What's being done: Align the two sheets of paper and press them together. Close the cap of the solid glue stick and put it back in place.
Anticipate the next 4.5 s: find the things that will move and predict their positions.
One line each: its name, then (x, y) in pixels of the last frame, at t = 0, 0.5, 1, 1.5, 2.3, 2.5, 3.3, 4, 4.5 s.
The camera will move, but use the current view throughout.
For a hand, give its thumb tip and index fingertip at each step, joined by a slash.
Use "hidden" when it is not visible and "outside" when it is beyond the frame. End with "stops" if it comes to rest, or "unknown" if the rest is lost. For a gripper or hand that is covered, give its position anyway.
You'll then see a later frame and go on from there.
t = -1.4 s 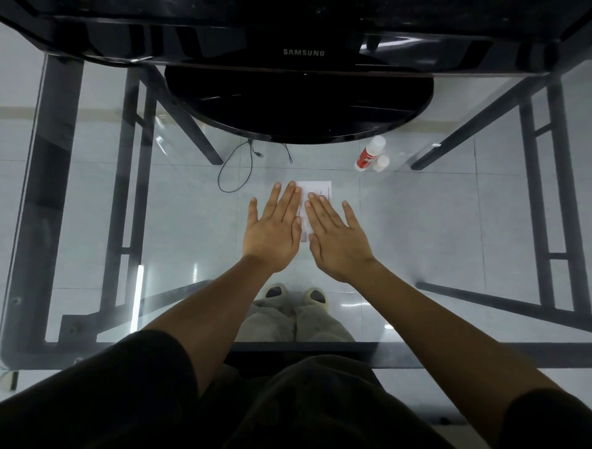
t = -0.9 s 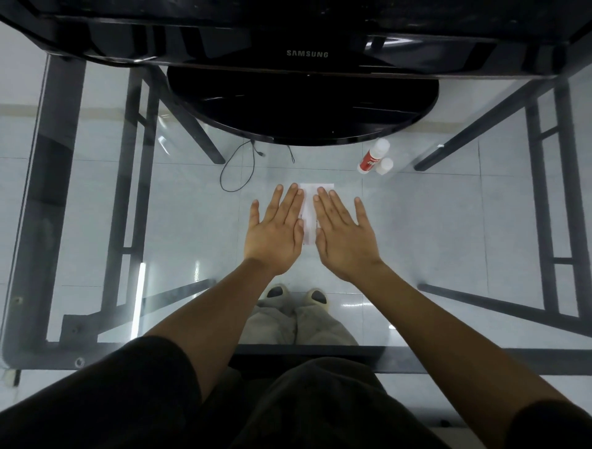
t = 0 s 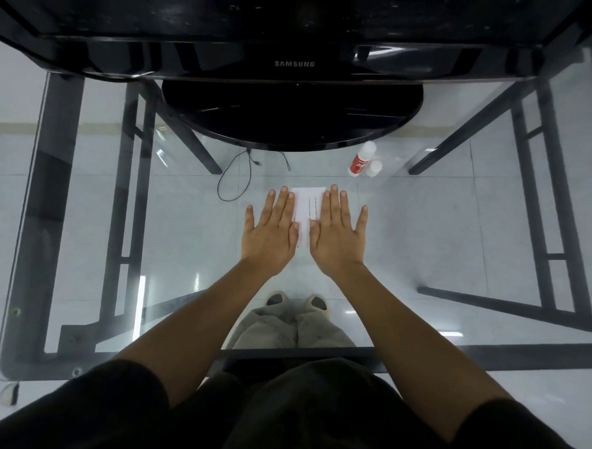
red and white glue stick: (362, 159) (362, 159) (361, 156) (333, 128) outside outside outside (351, 15) (342, 38)
left hand: (295, 223)/(286, 191) (315, 184)/(303, 156) (368, 164)/(355, 151) (334, 131)/(322, 111) (334, 12)/outside (325, 58)/(291, 27) (296, 49)/(315, 63) (305, 37)/(310, 49) (291, 52)/(310, 122)
right hand: (314, 219)/(330, 190) (352, 215)/(369, 190) (361, 220)/(378, 195) (374, 168)/(398, 135) outside outside outside outside outside/(346, 24)

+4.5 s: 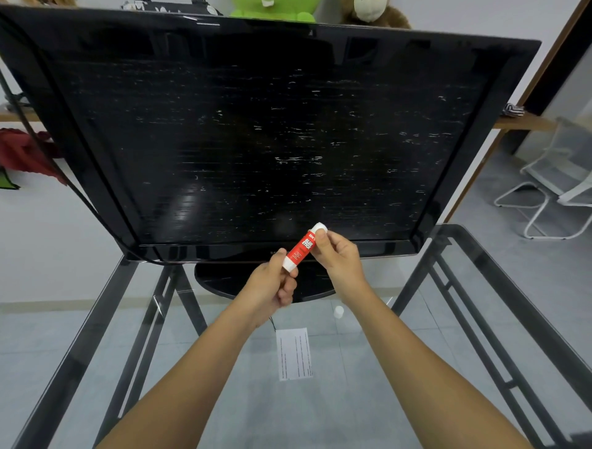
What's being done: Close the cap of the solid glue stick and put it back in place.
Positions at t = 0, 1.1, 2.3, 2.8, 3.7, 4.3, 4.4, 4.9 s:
red and white glue stick: (303, 247) (306, 247) (301, 259) (295, 297) (292, 270) (295, 265) (295, 265) (301, 283)
small white glue stick cap: (339, 311) (339, 311) (339, 311) (339, 311) (324, 243) (315, 248) (315, 249) (320, 269)
left hand: (285, 252)/(294, 277) (305, 268)/(292, 259) (298, 281)/(287, 269) (292, 318)/(283, 308) (287, 292)/(278, 279) (286, 289)/(277, 271) (285, 290)/(277, 271) (292, 302)/(284, 279)
right hand: (315, 234)/(304, 243) (320, 233)/(309, 235) (320, 263)/(321, 251) (332, 316)/(338, 295) (326, 242)/(324, 232) (319, 249)/(314, 237) (317, 250)/(312, 239) (305, 274)/(303, 275)

